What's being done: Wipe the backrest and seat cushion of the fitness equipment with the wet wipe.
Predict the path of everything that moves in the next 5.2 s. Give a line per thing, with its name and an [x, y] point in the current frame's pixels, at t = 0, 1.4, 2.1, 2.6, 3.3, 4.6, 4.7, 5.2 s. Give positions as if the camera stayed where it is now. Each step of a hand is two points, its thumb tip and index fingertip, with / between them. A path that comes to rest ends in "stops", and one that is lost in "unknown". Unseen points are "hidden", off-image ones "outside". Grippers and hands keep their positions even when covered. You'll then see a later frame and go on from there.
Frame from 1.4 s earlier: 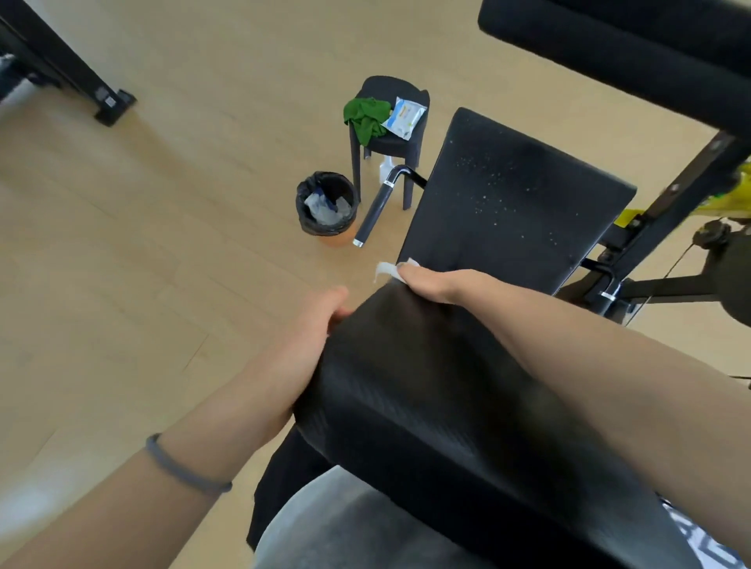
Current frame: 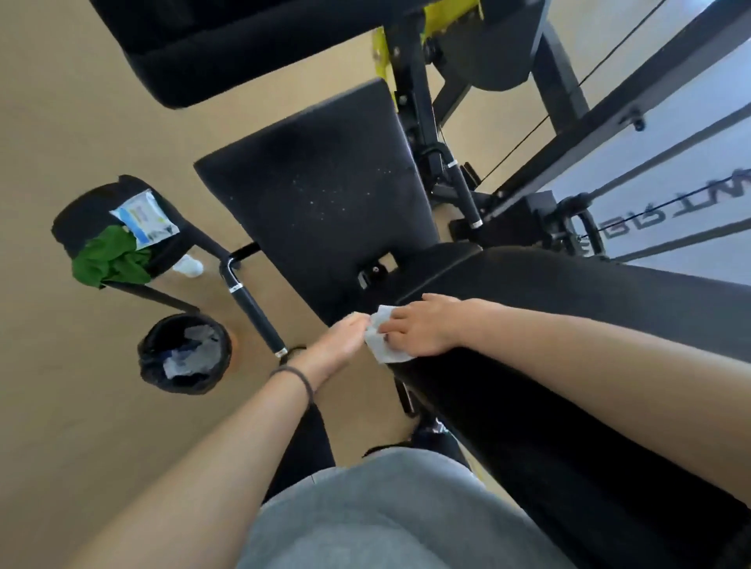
white wet wipe: [383, 336] [455, 265] [400, 280] [345, 300] [401, 259] [348, 300] [320, 288] [235, 289]
left hand: [362, 327]/[362, 347] [381, 316]/[366, 322] [376, 320]/[364, 323] [375, 320]/[362, 322] [376, 321]/[366, 325] [263, 307]/[262, 309] [242, 305]/[243, 307] [215, 263]/[222, 272]
right hand: [389, 333]/[380, 328] [459, 258]/[476, 255] [404, 277]/[407, 275] [354, 310]/[350, 308] [396, 270]/[398, 270] [355, 287]/[352, 278] [325, 275]/[327, 292] [226, 294]/[241, 290]

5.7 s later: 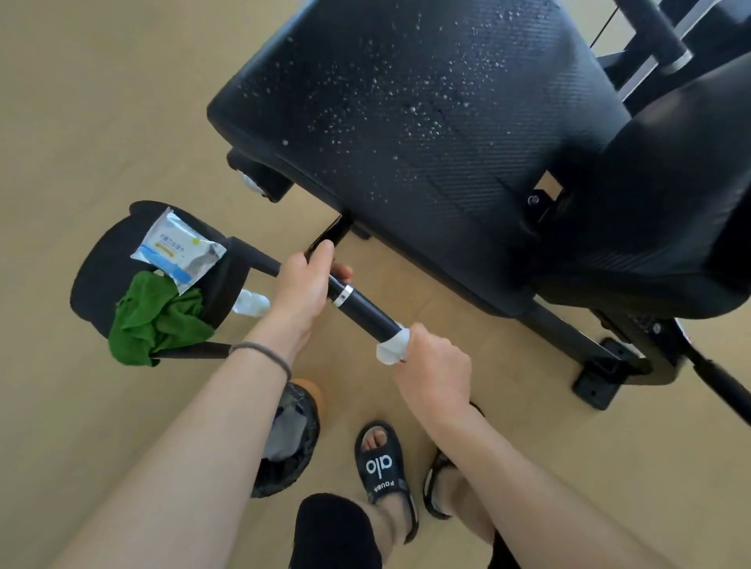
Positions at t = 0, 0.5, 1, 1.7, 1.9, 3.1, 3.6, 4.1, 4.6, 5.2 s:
white wet wipe: [394, 347] [383, 335] [382, 327] [434, 338] [472, 255] [499, 235] [426, 207] [400, 161] [274, 122] [308, 95]
left hand: [327, 244]/[336, 260] [329, 247]/[336, 256] [324, 250]/[332, 246] [380, 206]/[370, 232] [390, 222]/[376, 242] [389, 232]/[374, 253] [392, 231]/[375, 253] [393, 228]/[375, 249] [310, 196]/[309, 202] [316, 211]/[304, 172]
right hand: [399, 355]/[409, 345] [394, 341]/[405, 332] [387, 334]/[395, 326] [403, 338]/[419, 331] [443, 243]/[470, 228] [496, 247]/[527, 217] [426, 223]/[443, 178] [400, 186]/[412, 137] [295, 152]/[279, 98] [313, 113]/[313, 61]

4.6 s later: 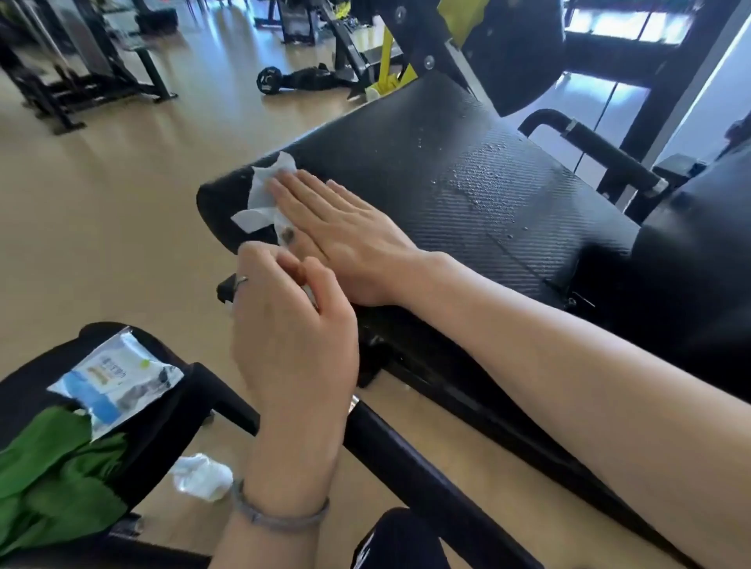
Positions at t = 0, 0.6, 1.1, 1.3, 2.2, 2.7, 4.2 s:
white wet wipe: [269, 197] [310, 182] [330, 202] [424, 201] [484, 228] [484, 193] [601, 227]
left hand: [302, 258]/[299, 267] [308, 298]/[297, 256] [329, 293]/[295, 260] [328, 299]/[292, 258] [405, 283]/[378, 254] [413, 222]/[393, 226] [411, 239]/[425, 207]
right hand: [288, 227]/[277, 179] [313, 194]/[318, 156] [338, 224]/[338, 178] [427, 215]/[435, 179] [468, 256]/[485, 224] [461, 213]/[484, 190] [580, 231]/[624, 243]

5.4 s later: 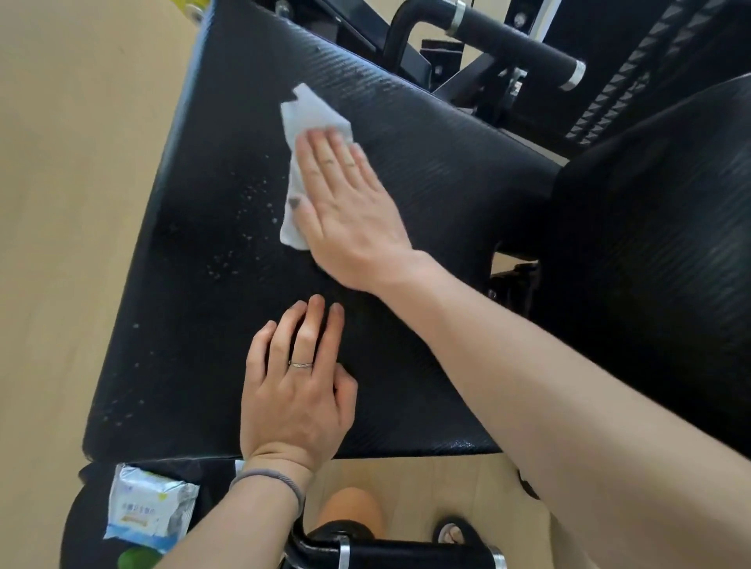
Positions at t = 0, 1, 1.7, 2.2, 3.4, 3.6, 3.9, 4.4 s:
white wet wipe: [310, 152] [376, 194] [517, 186] [480, 121] [241, 211] [328, 154] [306, 154] [188, 351]
left hand: [329, 360]/[324, 305] [331, 358]/[326, 304] [330, 358]/[325, 305] [329, 359]/[326, 304] [331, 358]/[323, 316] [333, 356]/[328, 306] [327, 352]/[325, 309] [196, 456]/[218, 435]
right hand: [302, 189]/[313, 134] [373, 232]/[385, 180] [509, 187]/[552, 191] [466, 121]/[500, 111] [260, 267]/[250, 217] [315, 192]/[331, 141] [306, 210]/[310, 151] [242, 404]/[201, 353]

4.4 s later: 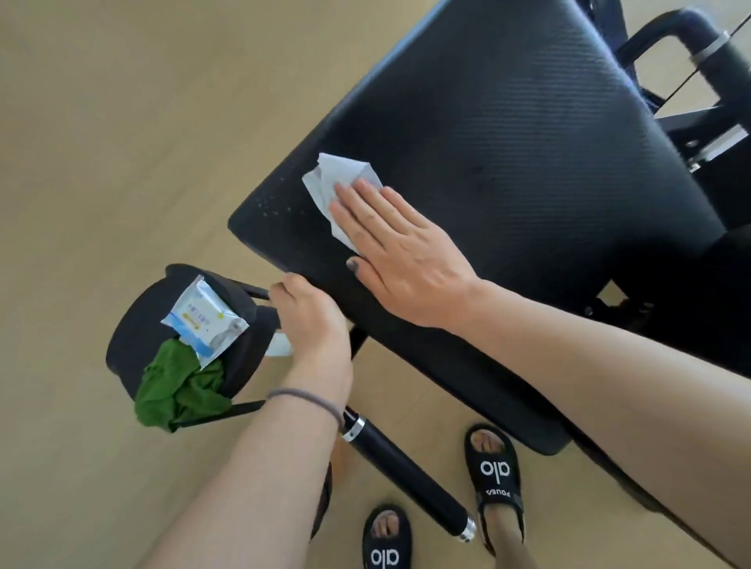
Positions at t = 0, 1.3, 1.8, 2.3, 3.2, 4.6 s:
white wet wipe: [341, 191] [240, 212] [247, 208] [355, 251] [551, 163] [686, 154]
left hand: [289, 282]/[307, 280] [341, 329]/[343, 345] [345, 328]/[337, 319] [345, 325]/[340, 331] [489, 110]/[479, 118] [511, 126]/[496, 132]
right hand: [354, 256]/[344, 202] [263, 266]/[238, 226] [250, 224]/[256, 169] [381, 284]/[395, 233] [548, 196]/[578, 163] [710, 148]/[665, 187]

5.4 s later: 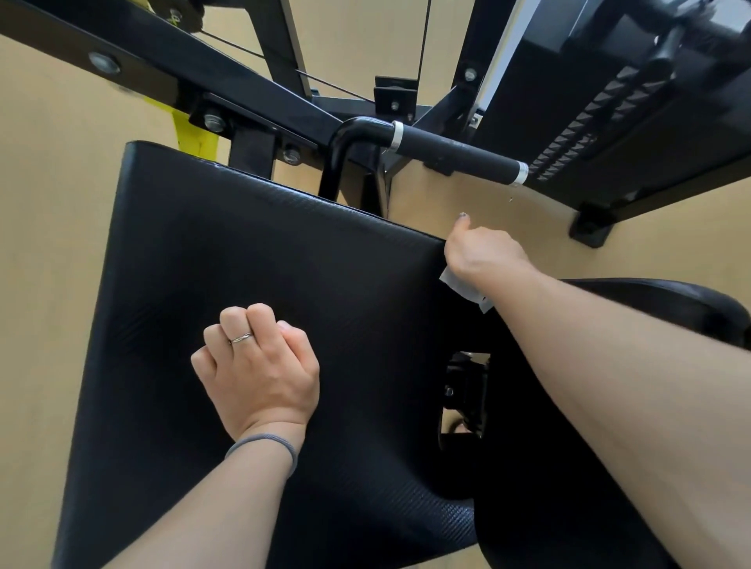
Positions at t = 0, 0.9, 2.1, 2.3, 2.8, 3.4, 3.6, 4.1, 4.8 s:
white wet wipe: [465, 289] [445, 149] [395, 135] [405, 128] [431, 143] [424, 145] [382, 134] [407, 139] [419, 151]
right hand: [468, 213]/[476, 251] [500, 81]/[468, 121] [389, 156]/[404, 152] [407, 148]/[413, 140] [433, 189]/[445, 141] [437, 153]/[437, 135] [393, 153]/[391, 139] [407, 150]/[417, 141] [439, 154]/[441, 151]

